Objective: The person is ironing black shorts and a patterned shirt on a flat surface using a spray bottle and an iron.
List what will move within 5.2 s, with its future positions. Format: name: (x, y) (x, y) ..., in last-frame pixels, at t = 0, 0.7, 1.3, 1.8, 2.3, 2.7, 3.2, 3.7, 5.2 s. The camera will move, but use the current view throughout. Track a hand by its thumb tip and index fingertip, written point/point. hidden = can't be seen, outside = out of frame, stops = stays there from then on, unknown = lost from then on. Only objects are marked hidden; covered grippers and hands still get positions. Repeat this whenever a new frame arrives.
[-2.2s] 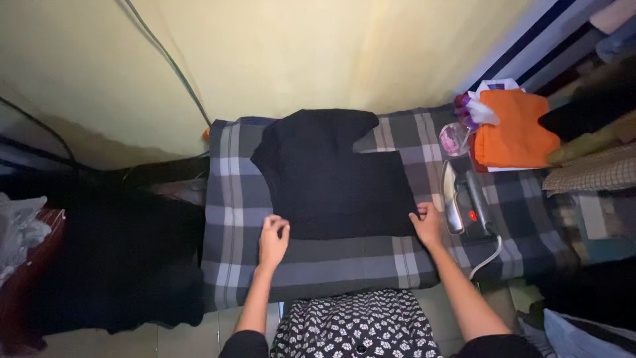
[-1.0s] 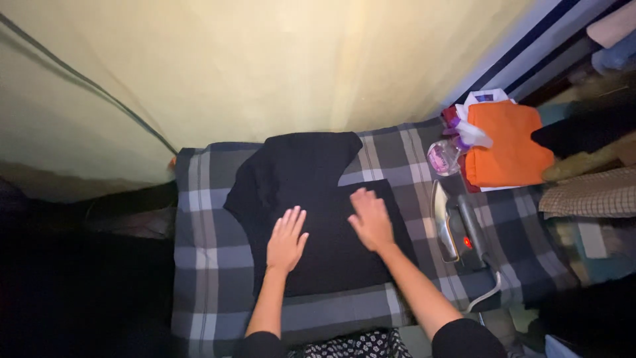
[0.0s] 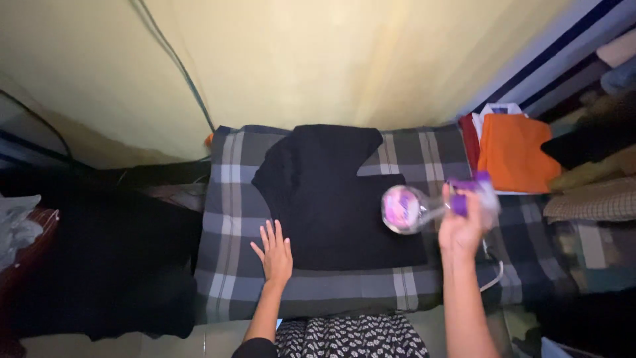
clear spray bottle with purple nozzle: (432, 207) (404, 257) (398, 265) (385, 265) (369, 280) (399, 284) (406, 274) (390, 226) (460, 150)
left hand: (287, 236)/(274, 217) (289, 241)/(276, 223) (289, 243)/(276, 223) (295, 242)/(287, 221) (285, 238)/(278, 218) (285, 237)/(278, 218) (286, 237)/(279, 218) (286, 236)/(279, 217) (287, 233)/(275, 213)
right hand: (463, 190)/(477, 178) (389, 253)/(393, 250) (384, 263)/(386, 245) (368, 257)/(375, 246) (352, 275)/(356, 267) (381, 280)/(385, 269) (387, 262)/(391, 250) (372, 206)/(379, 205) (453, 174)/(482, 157)

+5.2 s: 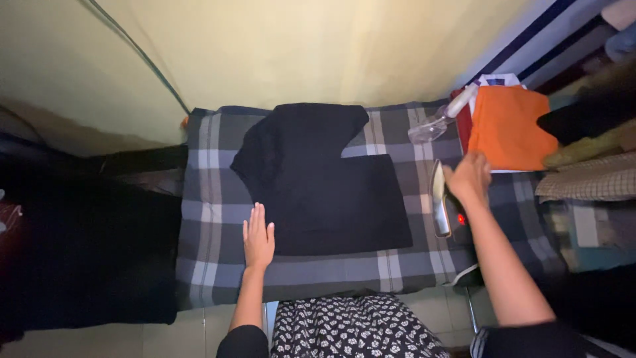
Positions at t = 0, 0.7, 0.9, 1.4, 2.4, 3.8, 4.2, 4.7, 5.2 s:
gray clothes iron: (451, 202) (392, 253) (379, 247) (388, 225) (357, 264) (397, 248) (362, 240) (342, 247) (329, 241)
left hand: (273, 222)/(261, 202) (272, 218)/(258, 219) (280, 226)/(262, 225) (276, 229)/(269, 228) (281, 232)/(272, 232) (278, 227)/(268, 228) (276, 225)/(267, 224) (276, 226)/(268, 219) (279, 215)/(274, 221)
right hand: (443, 167)/(472, 151) (379, 251)/(402, 238) (365, 247)/(388, 235) (378, 226)/(397, 213) (346, 264)/(362, 249) (388, 247)/(408, 233) (352, 239)/(372, 227) (332, 250)/(350, 234) (321, 243)/(338, 230)

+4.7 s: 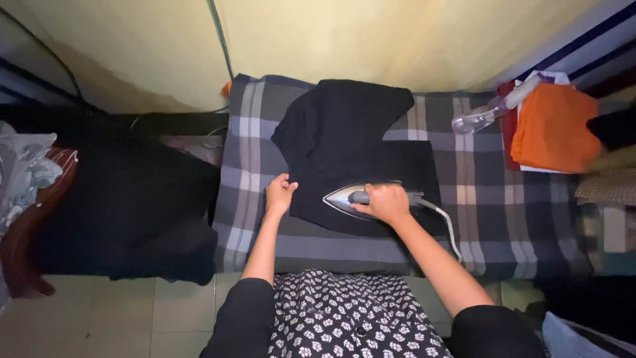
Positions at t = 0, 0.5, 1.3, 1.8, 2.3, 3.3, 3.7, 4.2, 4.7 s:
gray clothes iron: (366, 201) (355, 194) (340, 181) (406, 179) (426, 169) (378, 197) (407, 169) (351, 177) (340, 179)
left hand: (297, 183)/(290, 176) (301, 172)/(295, 178) (285, 162)/(278, 162) (299, 178)/(282, 172) (298, 179)/(289, 179) (294, 176)/(287, 177) (294, 178)/(288, 179) (294, 177)/(287, 180) (286, 173)/(279, 174)
right hand: (352, 207)/(371, 195) (342, 200)/(360, 189) (326, 188)/(344, 177) (395, 182)/(418, 172) (419, 172)/(439, 161) (369, 212)/(380, 192) (393, 169)/(416, 160) (339, 182)/(358, 170) (327, 184)/(347, 174)

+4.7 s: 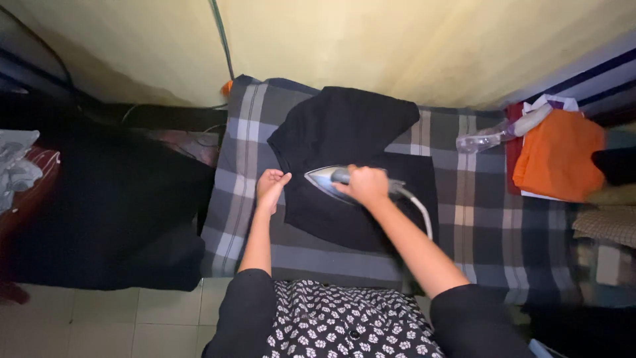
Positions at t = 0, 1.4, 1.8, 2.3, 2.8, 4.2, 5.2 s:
black shorts: (350, 159) (350, 159) (350, 159) (350, 159) (350, 159) (370, 148) (357, 204)
gray clothes iron: (345, 183) (443, 205) (420, 218) (370, 213) (463, 197) (505, 168) (505, 168)
left hand: (290, 173)/(283, 174) (304, 189)/(298, 189) (307, 189)/(298, 188) (321, 182)/(317, 155) (321, 182)/(316, 158) (309, 177)/(308, 153) (296, 180)/(281, 169)
right hand: (332, 187)/(353, 178) (431, 199)/(456, 194) (402, 224)/(423, 216) (345, 222)/(363, 212) (439, 188)/(465, 191) (435, 187)/(424, 166) (410, 159)/(418, 143)

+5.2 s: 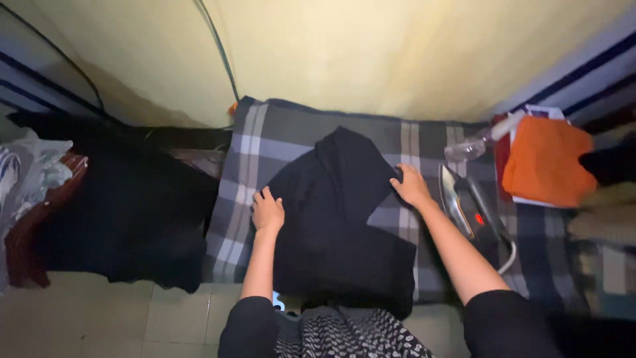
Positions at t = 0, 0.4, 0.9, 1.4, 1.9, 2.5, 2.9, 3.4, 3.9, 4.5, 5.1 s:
black shorts: (338, 224) (334, 233) (334, 227) (339, 201) (340, 205) (340, 195) (343, 194) (340, 196) (332, 205) stops
gray clothes iron: (466, 206) (466, 206) (466, 206) (466, 206) (466, 206) (466, 206) (466, 206) (466, 206) (466, 206) (459, 188) (387, 194)
left hand: (281, 200)/(266, 189) (273, 202)/(265, 192) (253, 197)/(247, 192) (273, 141)/(260, 132) (284, 181)/(274, 178) (372, 218)/(382, 208) (369, 233)/(374, 227) (367, 235)/(371, 232) (355, 203)/(348, 194) (280, 183)/(269, 179) (272, 186)/(266, 184)
right hand: (391, 179)/(399, 164) (342, 146)/(324, 128) (399, 171)/(396, 160) (410, 138)/(426, 131) (409, 179)/(416, 185) (407, 200)/(421, 202) (424, 201)/(428, 200) (411, 211)/(421, 198) (406, 206)/(405, 192) (459, 180)/(476, 173) (376, 203)/(394, 191)

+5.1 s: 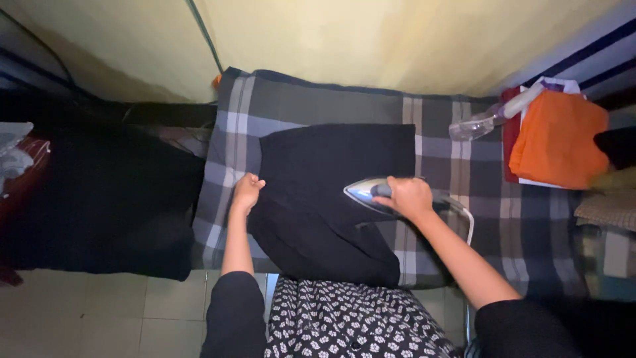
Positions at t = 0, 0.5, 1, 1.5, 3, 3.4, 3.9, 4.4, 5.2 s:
gray clothes iron: (386, 196) (378, 191) (364, 187) (347, 206) (344, 206) (398, 205) (343, 185) (349, 166) (408, 152)
left hand: (264, 180)/(258, 178) (262, 180)/(255, 172) (261, 179)/(259, 172) (261, 178)/(258, 172) (256, 163)/(251, 164) (261, 162)/(256, 163) (267, 169)/(261, 162) (270, 157)/(272, 143) (264, 156)/(261, 140)
right hand: (373, 201)/(393, 188) (365, 197)/(384, 183) (351, 191)/(372, 180) (336, 212)/(354, 198) (334, 215)/(352, 202) (388, 208)/(410, 198) (333, 194)/(352, 182) (338, 173)/(358, 160) (396, 152)/(422, 141)

